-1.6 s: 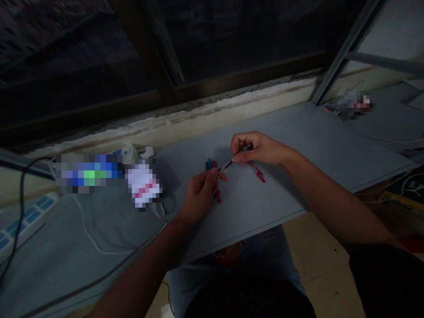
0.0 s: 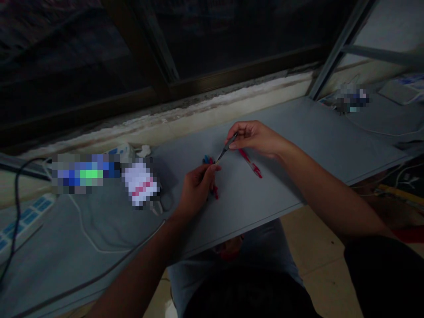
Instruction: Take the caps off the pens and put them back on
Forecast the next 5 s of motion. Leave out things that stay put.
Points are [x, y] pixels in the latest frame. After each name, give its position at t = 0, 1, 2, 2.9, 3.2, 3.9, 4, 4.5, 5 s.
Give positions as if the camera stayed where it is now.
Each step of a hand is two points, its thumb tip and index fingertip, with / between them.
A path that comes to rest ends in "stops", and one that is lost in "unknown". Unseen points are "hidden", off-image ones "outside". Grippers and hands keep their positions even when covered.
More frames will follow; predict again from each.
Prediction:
black pen with clear barrel: [220, 156] [226, 149] [220, 157] [218, 162] [216, 161] [230, 168] [230, 171] [233, 164] [242, 164]
left hand: [218, 164]/[220, 173] [218, 171]/[218, 174] [212, 168]/[217, 173] [212, 167]/[217, 173] [208, 166]/[214, 174] [241, 200]/[240, 197] [244, 203]/[241, 198] [241, 196]/[245, 195] [247, 191]/[252, 191]
right hand: [229, 149]/[229, 140] [234, 128]/[235, 122] [227, 145]/[230, 143] [228, 145]/[241, 154] [229, 150]/[245, 157] [220, 154]/[234, 161] [219, 157]/[233, 164] [221, 156]/[235, 163] [225, 152]/[238, 160]

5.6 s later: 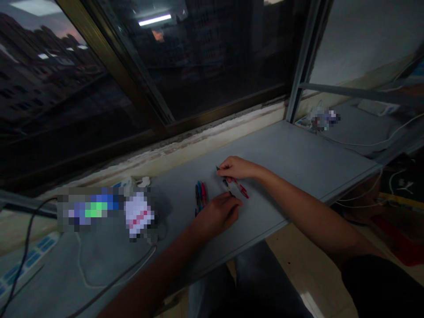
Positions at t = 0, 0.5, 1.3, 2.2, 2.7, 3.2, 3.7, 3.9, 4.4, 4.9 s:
red pen with clear barrel: [205, 194] [205, 194] [205, 194] [201, 193] [206, 189] [213, 189] [214, 190] [212, 188] stops
left hand: [237, 207]/[241, 208] [233, 208]/[239, 208] [230, 204]/[229, 198] [207, 202]/[201, 202] [208, 200]/[205, 206] [210, 199]/[214, 202] [210, 198]/[221, 203] [207, 195]/[220, 203] [205, 193]/[216, 200] [205, 194]/[217, 198]
right hand: [218, 174]/[227, 180] [216, 177]/[227, 181] [222, 174]/[230, 178] [212, 189]/[226, 190] [205, 193]/[224, 193] [199, 181]/[223, 190] [202, 179]/[224, 184] [207, 189]/[219, 186] [209, 182]/[215, 179] [208, 179]/[215, 177]

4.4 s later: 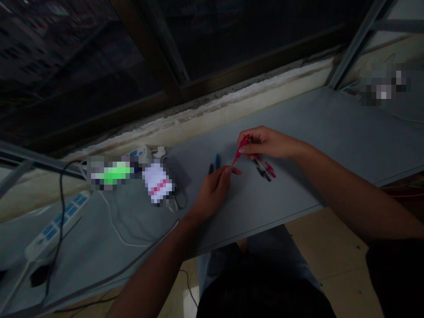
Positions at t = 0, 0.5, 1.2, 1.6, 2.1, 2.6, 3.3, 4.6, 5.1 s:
left hand: [231, 168]/[240, 176] [230, 169]/[239, 174] [231, 169]/[239, 173] [233, 169]/[239, 172] [230, 168]/[236, 170] [232, 170]/[237, 172] [232, 170]/[235, 172] [229, 168]/[235, 169] [229, 173]/[230, 166]
right hand: [236, 155]/[241, 153] [236, 152]/[242, 151] [239, 155]/[241, 150] [234, 148]/[245, 152] [237, 149]/[240, 146] [240, 141]/[240, 136] [242, 136]/[243, 128] [242, 152]/[246, 153] [236, 147]/[259, 157]

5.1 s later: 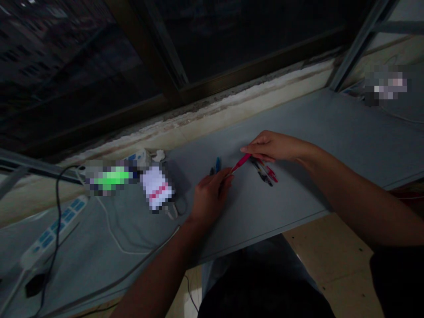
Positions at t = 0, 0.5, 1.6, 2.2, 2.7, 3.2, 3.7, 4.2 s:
red pen with clear barrel: [235, 169] [246, 174] [250, 171] [247, 172] [248, 173] [248, 172] [250, 172] [252, 176]
left hand: [230, 177]/[231, 170] [252, 199]/[256, 195] [251, 202]/[263, 195] [251, 203]/[259, 199] [253, 204]/[259, 199] [249, 201]/[257, 200] [253, 200]/[261, 196] [257, 202]/[263, 190]
right hand: [237, 152]/[261, 161] [235, 151]/[250, 157] [232, 159]/[245, 162] [232, 159]/[246, 162] [233, 159]/[246, 161] [233, 160]/[246, 162] [233, 158]/[247, 163] [233, 162]/[248, 165]

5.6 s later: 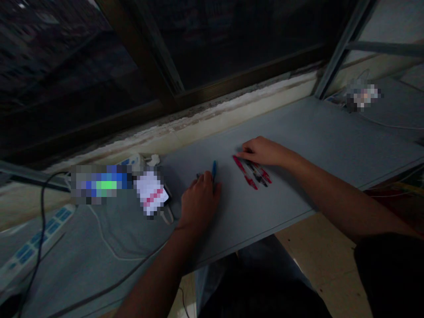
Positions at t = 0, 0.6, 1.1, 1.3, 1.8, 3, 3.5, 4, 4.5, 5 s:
blue pen with clear barrel: [213, 177] [237, 169] [235, 168] [236, 172] [227, 171] [232, 162] [229, 168] [228, 168] [227, 169] [224, 170]
left hand: [217, 183]/[213, 183] [231, 184]/[233, 183] [232, 183]/[231, 179] [229, 182]/[236, 188] [220, 175]/[225, 180] [229, 180]/[227, 181] [229, 179]/[228, 184] [225, 178]/[226, 179] [225, 177]/[226, 179] [222, 176]/[222, 176]
right hand: [236, 156]/[250, 159] [226, 167]/[244, 173] [228, 151]/[248, 164] [229, 156]/[249, 167] [232, 161]/[242, 162] [239, 139]/[239, 135] [236, 152]/[234, 149] [235, 154]/[240, 154] [235, 155]/[242, 157] [234, 156]/[243, 164]

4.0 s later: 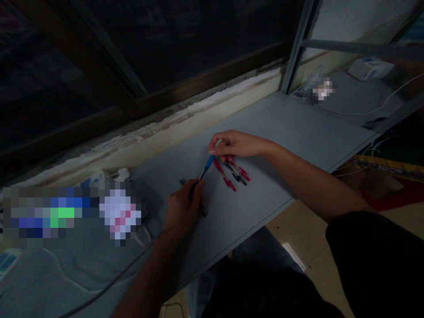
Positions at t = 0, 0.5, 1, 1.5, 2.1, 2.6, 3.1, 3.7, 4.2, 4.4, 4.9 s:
blue pen with clear barrel: [203, 174] [201, 176] [198, 177] [215, 179] [216, 180] [217, 181] [217, 182] [219, 176] [214, 184] stops
dark gray pen: [192, 197] [192, 197] [192, 197] [192, 197] [192, 197] [192, 197] [192, 197] [192, 197] [192, 187] [204, 187] [209, 181]
left hand: [203, 184]/[205, 185] [202, 184]/[205, 185] [199, 183]/[201, 182] [227, 208]/[229, 199] [227, 206]/[232, 202] [226, 204]/[233, 200] [228, 206]/[234, 201] [228, 205]/[229, 185] [196, 191]/[193, 183] [207, 190]/[203, 181] [213, 192]/[206, 178]
right hand: [209, 158]/[215, 157] [208, 160]/[217, 160] [207, 161]/[220, 167] [202, 162]/[221, 164] [203, 165]/[221, 169] [204, 166]/[220, 168] [204, 168]/[220, 170] [206, 160]/[222, 163] [203, 161]/[221, 163] [199, 179]/[222, 176] [196, 162]/[225, 175]

